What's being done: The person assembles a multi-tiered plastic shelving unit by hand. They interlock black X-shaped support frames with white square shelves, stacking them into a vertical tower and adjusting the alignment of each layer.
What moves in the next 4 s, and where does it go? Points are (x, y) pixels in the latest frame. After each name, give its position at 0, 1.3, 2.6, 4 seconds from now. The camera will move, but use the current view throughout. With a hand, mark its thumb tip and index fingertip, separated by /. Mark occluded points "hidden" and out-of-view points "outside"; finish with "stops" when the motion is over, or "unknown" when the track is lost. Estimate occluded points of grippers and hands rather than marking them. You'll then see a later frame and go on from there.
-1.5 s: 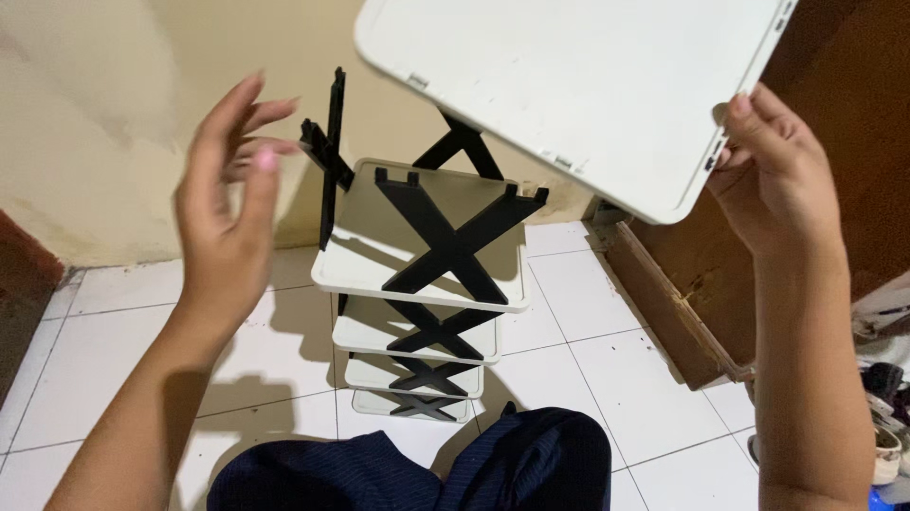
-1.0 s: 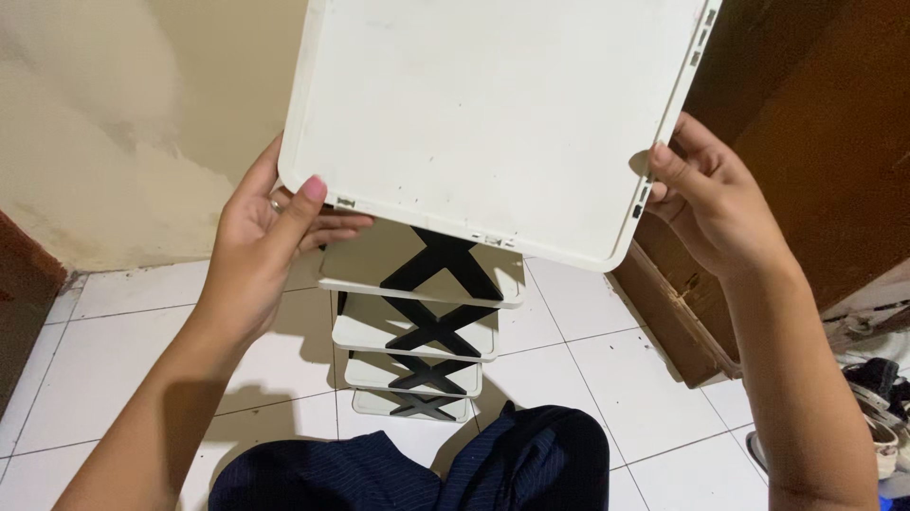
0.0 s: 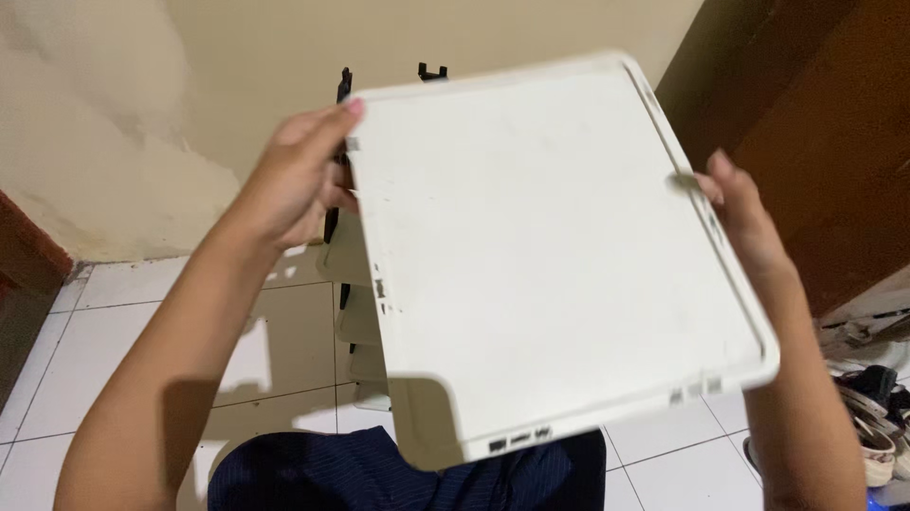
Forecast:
white square shelf panel: (540, 248) (430, 66) (448, 106) (454, 96)
left hand: (356, 101)/(391, 124) (248, 35)/(282, 19) (298, 88)/(321, 81) (301, 96)/(320, 66)
right hand: (711, 167)/(658, 196) (644, 128)/(552, 105) (599, 147)/(569, 167) (605, 129)/(582, 147)

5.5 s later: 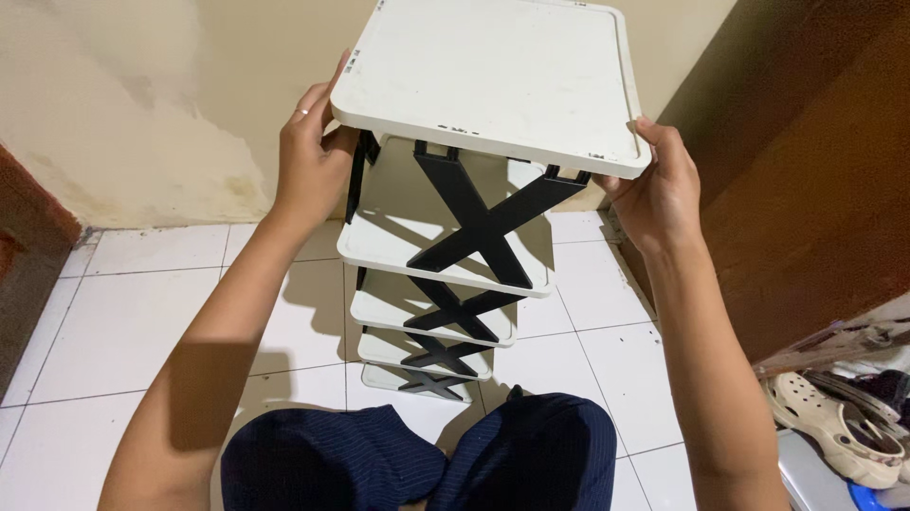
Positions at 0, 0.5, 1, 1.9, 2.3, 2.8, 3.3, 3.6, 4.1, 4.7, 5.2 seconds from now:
white square shelf panel: (491, 74) (487, 85) (494, 55) (506, 71) (483, 91) (485, 89) (483, 79) (482, 84) (476, 91) (479, 98) (480, 90)
left hand: (354, 125)/(351, 51) (357, 123)/(346, 56) (365, 112)/(338, 40) (357, 128)/(356, 72) (335, 121)/(345, 90) (354, 142)/(346, 76) (444, 191)/(418, 156) (431, 169)/(431, 158) (393, 126)/(412, 168) (402, 133)/(423, 150) (441, 264)/(426, 233)
right hand: (641, 123)/(619, 127) (647, 122)/(630, 132) (673, 66)/(658, 90) (662, 98)/(641, 112) (631, 129)/(609, 143) (629, 126)/(610, 141) (639, 101)/(616, 123) (642, 109)/(614, 130) (631, 133)/(603, 146) (628, 147)/(597, 162) (587, 179)/(573, 181)

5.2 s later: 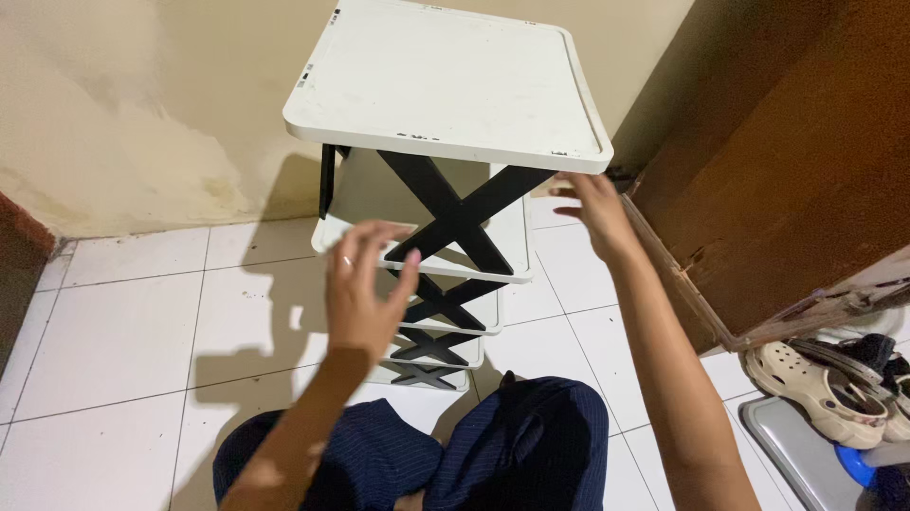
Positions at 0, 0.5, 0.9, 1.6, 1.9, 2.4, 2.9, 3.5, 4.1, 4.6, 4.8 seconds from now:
white square shelf panel: (448, 78) (449, 84) (435, 73) (399, 65) (402, 75) (402, 69) (403, 70) (403, 69) (394, 71) (392, 76) (384, 67)
white tiered rack with black X supports: (427, 253) (426, 251) (427, 238) (402, 224) (403, 234) stops
left hand: (418, 262)/(401, 231) (544, 307)/(467, 238) (437, 258)/(367, 201) (283, 178)/(288, 136) (320, 189)/(300, 154) (482, 180)/(469, 170) (488, 184)/(475, 184) (487, 186)/(475, 183) (472, 196)/(456, 207) (480, 204)/(460, 201) (441, 217)/(411, 234)
right hand: (568, 165)/(555, 168) (520, 164)/(517, 171) (540, 183)/(541, 188) (433, 268)/(454, 287) (475, 233)/(479, 230) (503, 139)/(492, 112) (513, 143)/(504, 116) (517, 130)/(502, 115) (570, 90)/(523, 64) (575, 118)/(527, 76) (543, 134)/(528, 58)

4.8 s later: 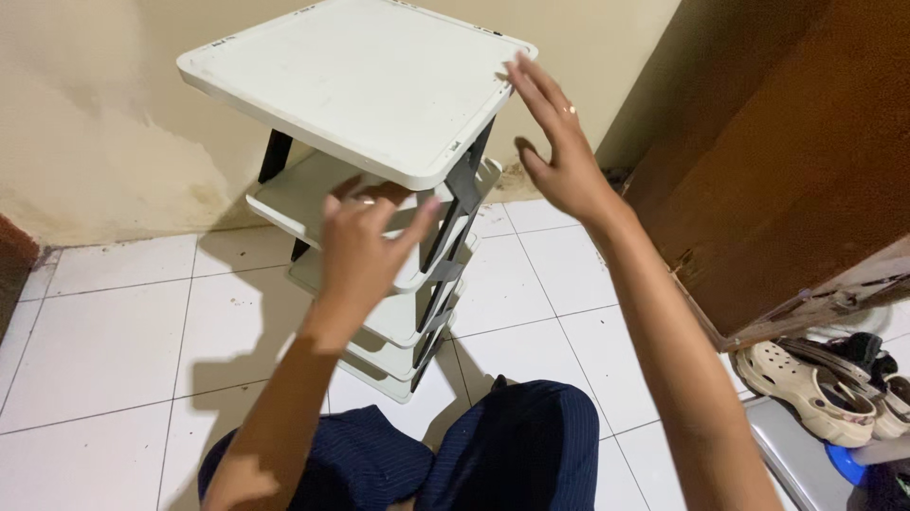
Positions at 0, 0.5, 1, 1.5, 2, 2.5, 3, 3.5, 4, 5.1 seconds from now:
white square shelf panel: (370, 78) (384, 77) (391, 65) (410, 42) (405, 35) stops
white tiered rack with black X supports: (378, 238) (377, 236) (384, 226) (399, 209) stops
left hand: (426, 224)/(397, 240) (296, 215)/(225, 164) (323, 225)/(276, 184) (372, 214)/(315, 195) (370, 350)/(354, 327) (398, 423)/(404, 396) (395, 421)/(400, 396) (395, 424)/(400, 403) stops
right hand: (525, 143)/(507, 70) (420, 285)/(457, 244) (449, 256)/(476, 217) (490, 197)/(490, 172) (441, 358)/(444, 326) (401, 451)/(395, 419) (407, 442)/(397, 415) stops

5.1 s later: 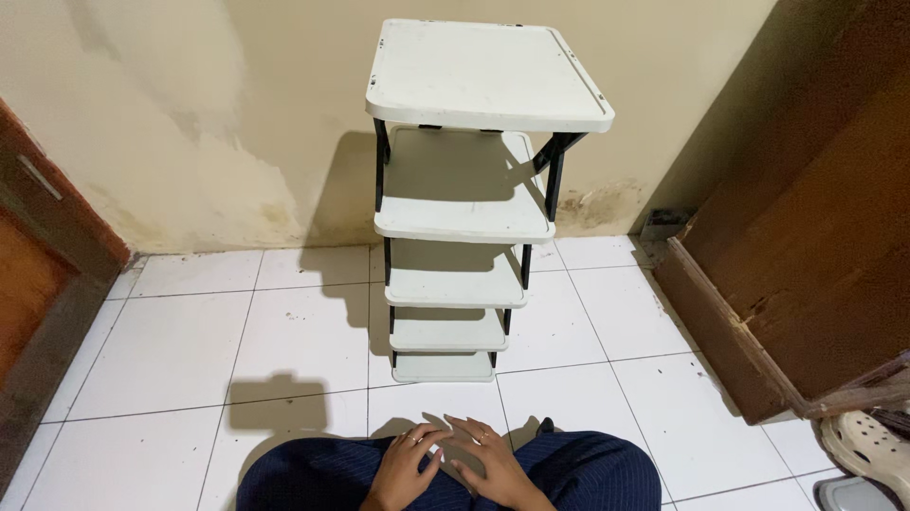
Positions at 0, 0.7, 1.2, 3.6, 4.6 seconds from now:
white square shelf panel: (482, 72) (482, 72) (482, 72) hidden (476, 106)
white tiered rack with black X supports: (461, 227) (461, 227) (461, 227) (479, 236) (446, 278)
left hand: (441, 453)/(448, 432) (439, 454)/(449, 436) (435, 453)/(450, 438) (425, 145)/(417, 103) (352, 84)/(372, 85)

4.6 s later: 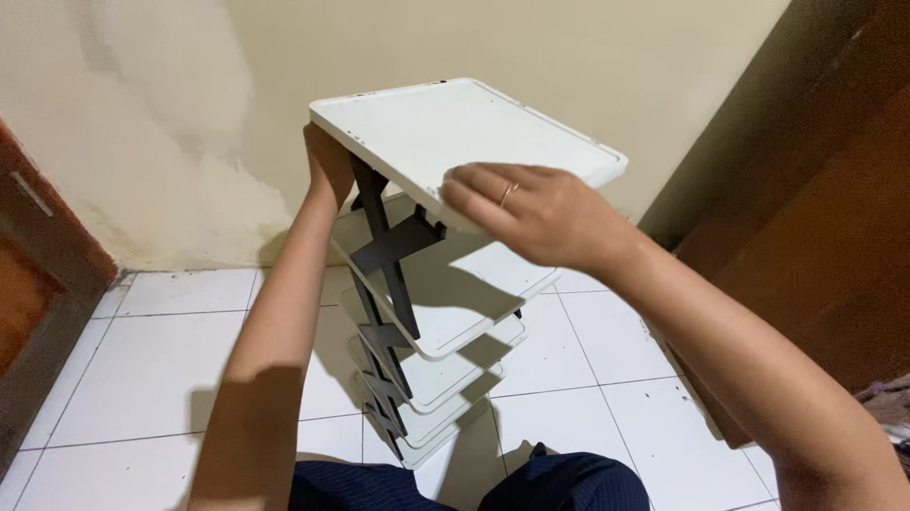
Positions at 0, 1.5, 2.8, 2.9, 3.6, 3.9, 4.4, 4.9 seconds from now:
white square shelf panel: (462, 142) (775, 100) (613, 375) (614, 374) (607, 381) (601, 376) (598, 378) (593, 388)
white tiered rack with black X supports: (434, 298) (430, 300) (400, 289) (395, 284) (374, 290) (369, 289) (377, 284) (384, 283)
left hand: (345, 110)/(365, 110) (347, 157)/(321, 122) (336, 316)/(315, 276) (331, 313)/(314, 277) (313, 303)/(308, 290) (310, 303)/(300, 287) (315, 302)/(306, 284) (331, 297)/(307, 266)
right hand: (476, 202)/(452, 179) (773, 81)/(755, 71) (604, 401)/(579, 372) (602, 400)/(578, 371) (589, 432)/(562, 386) (578, 427)/(555, 378) (569, 432)/(549, 385) (547, 345)/(546, 312)

